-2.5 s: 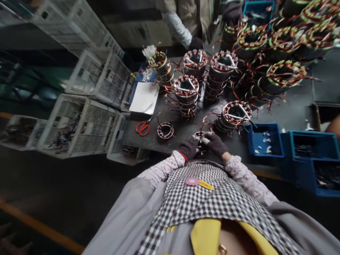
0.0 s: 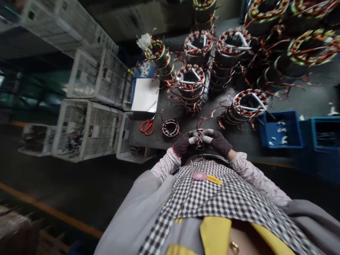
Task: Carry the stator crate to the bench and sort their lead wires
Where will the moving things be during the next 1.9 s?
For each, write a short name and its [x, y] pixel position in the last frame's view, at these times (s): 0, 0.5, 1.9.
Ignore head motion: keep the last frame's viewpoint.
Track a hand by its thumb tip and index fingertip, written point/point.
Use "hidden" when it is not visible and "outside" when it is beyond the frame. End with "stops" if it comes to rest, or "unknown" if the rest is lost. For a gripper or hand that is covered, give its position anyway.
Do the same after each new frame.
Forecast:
copper-wound stator ring: [199, 138] [202, 139] [206, 137]
left hand: [200, 140]/[197, 140] [225, 135]/[220, 132] [218, 130]/[211, 129]
right hand: [199, 138]/[199, 137] [220, 136]/[217, 136] [235, 134]/[233, 131]

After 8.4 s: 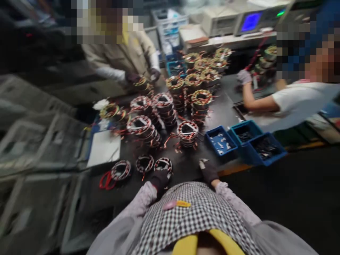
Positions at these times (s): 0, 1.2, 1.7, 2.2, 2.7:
copper-wound stator ring: [163, 168] [149, 165] stops
copper-wound stator with white sleeve: [188, 130] [189, 150] stops
left hand: [169, 176]/[168, 168] [188, 144]/[186, 142] [169, 159]/[166, 145] unknown
right hand: [199, 162]/[194, 161] [188, 140]/[192, 141] [188, 144]/[193, 143] stops

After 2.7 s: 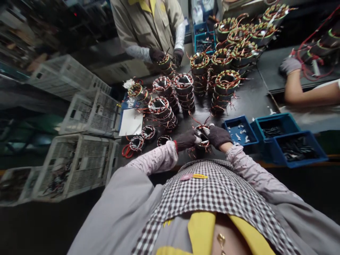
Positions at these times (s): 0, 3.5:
right hand: [203, 129]/[209, 131] [231, 136]/[229, 135]

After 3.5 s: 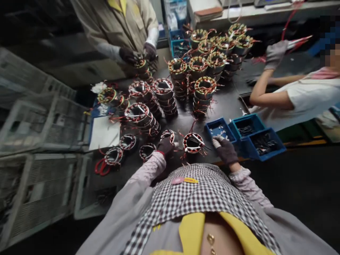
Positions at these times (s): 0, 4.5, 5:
right hand: [212, 140]/[211, 139] [193, 136]/[193, 136] [196, 129]/[194, 131]

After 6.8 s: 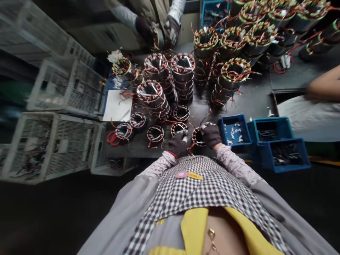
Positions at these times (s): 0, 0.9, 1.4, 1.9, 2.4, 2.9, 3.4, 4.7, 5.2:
copper-wound stator with white sleeve: [200, 137] [200, 133] [201, 134] [202, 138] [201, 137] [201, 137] [206, 138] [204, 136] [163, 147]
left hand: [188, 138]/[188, 133] [195, 142]/[199, 139] unknown
right hand: [200, 131]/[201, 130] [198, 134]/[198, 132] [204, 132]/[200, 132] [205, 133]/[202, 131] [204, 133]/[202, 131] [204, 133]/[202, 131] [205, 142]/[200, 140] [215, 130]/[213, 128] [215, 137]/[214, 133]

